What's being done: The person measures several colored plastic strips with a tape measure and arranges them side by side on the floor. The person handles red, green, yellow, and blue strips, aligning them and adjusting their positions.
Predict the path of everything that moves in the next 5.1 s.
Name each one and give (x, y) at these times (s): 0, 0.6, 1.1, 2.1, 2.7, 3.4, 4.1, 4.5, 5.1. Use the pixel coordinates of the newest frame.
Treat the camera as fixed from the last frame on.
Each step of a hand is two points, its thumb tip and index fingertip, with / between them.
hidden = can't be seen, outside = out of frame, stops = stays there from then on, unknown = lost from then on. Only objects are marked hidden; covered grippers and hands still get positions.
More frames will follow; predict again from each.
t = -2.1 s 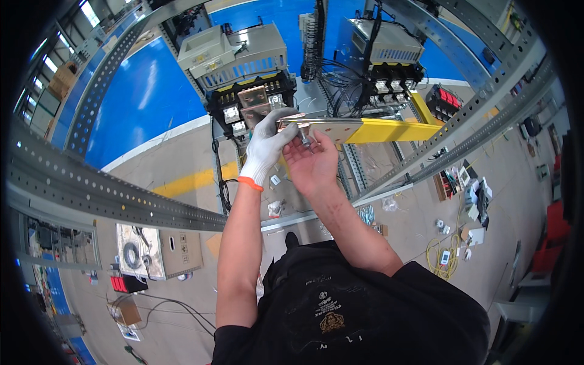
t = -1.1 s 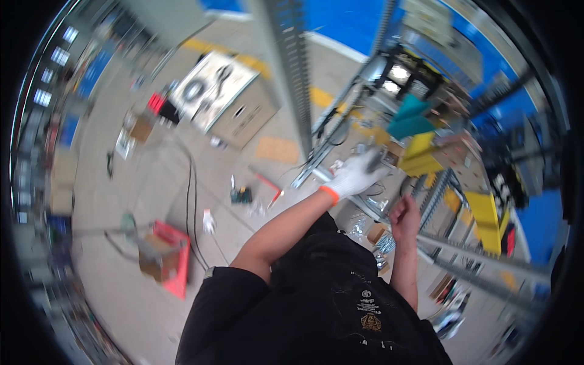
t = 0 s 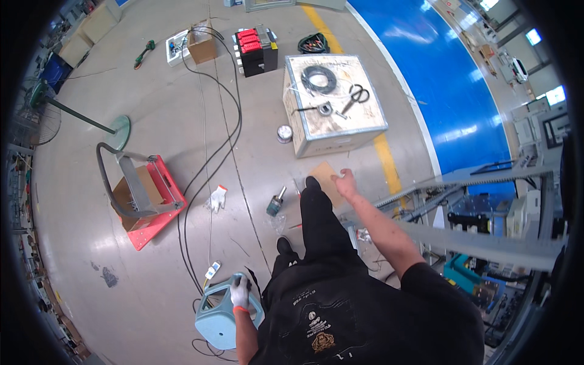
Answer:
tape measure with green blade: (325, 109) (326, 123) (272, 88) (117, 18) outside outside outside outside outside
light blue plastic stool: (228, 313) (205, 252) hidden hidden hidden hidden hidden hidden hidden
left hand: (244, 277)/(246, 278) (237, 240)/(243, 248) (172, 169)/(175, 175) (115, 23)/(122, 22) outside/(135, 0) outside outside outside outside
right hand: (331, 177)/(342, 170) (318, 129)/(326, 121) (268, 95)/(282, 98) (122, 18)/(121, 20) outside outside outside outside outside

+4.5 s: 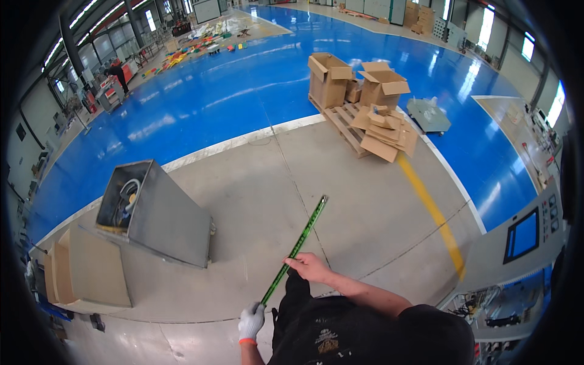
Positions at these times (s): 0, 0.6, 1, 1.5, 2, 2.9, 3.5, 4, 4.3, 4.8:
tape measure with green blade: (256, 310) (275, 116) (272, 78) (278, 63) (274, 48) (257, 47) (239, 36) (228, 32) stops
left hand: (261, 305)/(260, 305) (273, 105)/(273, 110) (233, 85)/(233, 88) unknown
right hand: (286, 261)/(283, 262) (278, 109)/(276, 114) (271, 74)/(268, 75) (279, 61)/(277, 62) (273, 47)/(273, 47) (258, 47)/(257, 47) (238, 36)/(237, 37) (226, 33)/(227, 34) stops

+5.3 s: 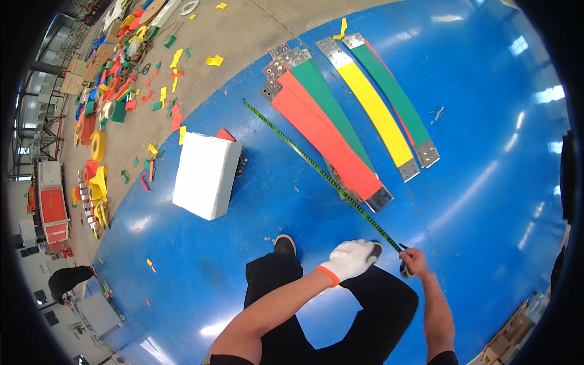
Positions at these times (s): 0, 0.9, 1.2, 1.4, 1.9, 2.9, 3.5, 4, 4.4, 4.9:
tape measure with green blade: (408, 268) (397, 235) (391, 232) (390, 232) (389, 233) (390, 234) (390, 235) (391, 236) stops
left hand: (375, 257)/(368, 251) (359, 221)/(356, 210) (347, 242)/(345, 231) stops
right hand: (400, 255)/(401, 259) (392, 221)/(393, 226) (387, 217)/(389, 222) (386, 216)/(387, 221) (386, 216)/(386, 222) (387, 218)/(387, 223) (388, 219)/(388, 224) (388, 220)/(389, 224) (392, 222)/(394, 227) (392, 222)/(394, 227)

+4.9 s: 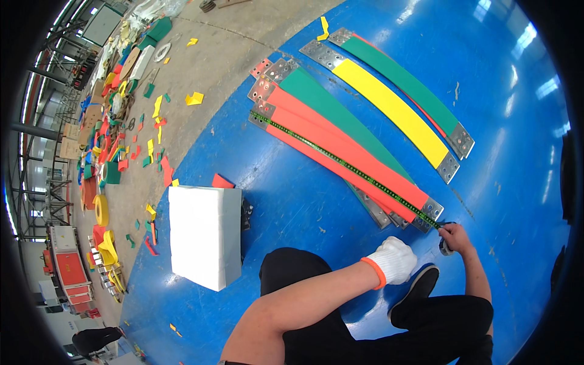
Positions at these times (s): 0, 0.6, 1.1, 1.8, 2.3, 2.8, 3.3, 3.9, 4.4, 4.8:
tape measure with green blade: (447, 246) (446, 246) (446, 246) (446, 247) (447, 247) (448, 243) (450, 242) (430, 248) (420, 247) (415, 254)
red strip with metal ends: (347, 162) (347, 162) (347, 162) (347, 162) (347, 162) (347, 162) (347, 162) (334, 166) (332, 150) (330, 152)
left hand: (402, 277)/(395, 262) (403, 275)/(396, 262) (404, 275)/(397, 261) (405, 277)/(399, 263) (405, 275)/(397, 261) (420, 260)/(410, 246) (329, 139)/(319, 137) (302, 144)/(300, 145) (301, 126)/(298, 133) (301, 121)/(298, 127)
right hand: (440, 231)/(442, 235) (440, 231)/(442, 235) (440, 231)/(442, 235) (440, 231)/(443, 235) (439, 231)/(442, 236) (439, 230)/(438, 234) (446, 223)/(442, 230) (438, 230)/(433, 225) (427, 230)/(422, 221) (421, 236)/(415, 237)

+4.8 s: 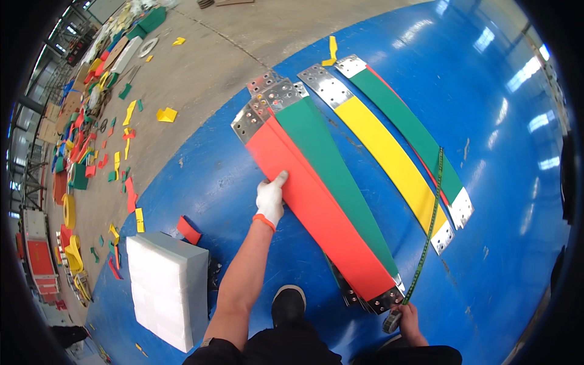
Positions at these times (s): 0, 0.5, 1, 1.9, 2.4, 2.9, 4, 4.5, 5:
tape measure with green blade: (392, 321) (397, 321) (427, 316) (408, 314) stops
red strip with metal ends: (316, 208) (318, 223) (318, 223) (314, 216) (315, 209) (299, 225) (268, 229) (264, 217) (257, 205)
green strip with metal ends: (338, 179) (338, 179) (338, 179) (338, 179) (338, 179) (338, 179) (338, 179) (338, 179) (342, 193)
left hand: (287, 171)/(282, 174) (290, 183)/(286, 180) (288, 190)/(285, 186) (284, 178)/(280, 176) (296, 175)/(285, 172) (274, 174)/(282, 172) (259, 225)/(253, 233) (271, 241)/(266, 233) (332, 225)/(312, 207)
right hand: (402, 306)/(395, 305) (411, 302)/(404, 306) (436, 297)/(427, 307) (382, 304)/(380, 302) (378, 306)/(376, 306) (358, 328)/(358, 325) (318, 300)/(317, 309) (380, 300)/(389, 291) (388, 270)/(391, 280)

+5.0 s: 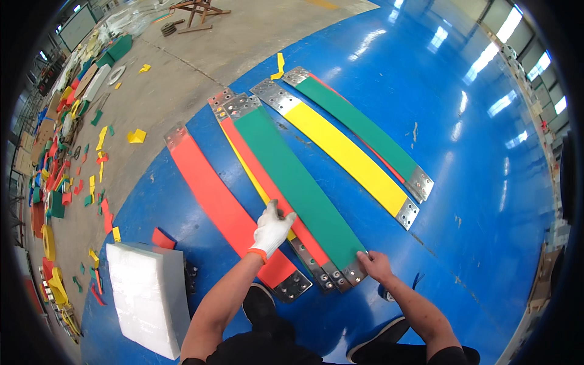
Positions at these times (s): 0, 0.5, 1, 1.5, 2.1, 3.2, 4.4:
green strip with metal ends: (299, 187) (305, 190) (316, 204) (367, 163) (359, 143) stops
left hand: (294, 214)/(273, 203) (271, 160)/(277, 158) (273, 156)/(283, 157) (342, 125)/(337, 131) (346, 122)/(339, 122) (368, 147)/(357, 150) (358, 135)/(350, 140)
right hand: (359, 253)/(366, 263) (372, 262)/(381, 275) (402, 257)/(421, 261) (431, 214)/(441, 221) (419, 178)/(428, 186) (421, 189)/(427, 187) (421, 190)/(422, 197)

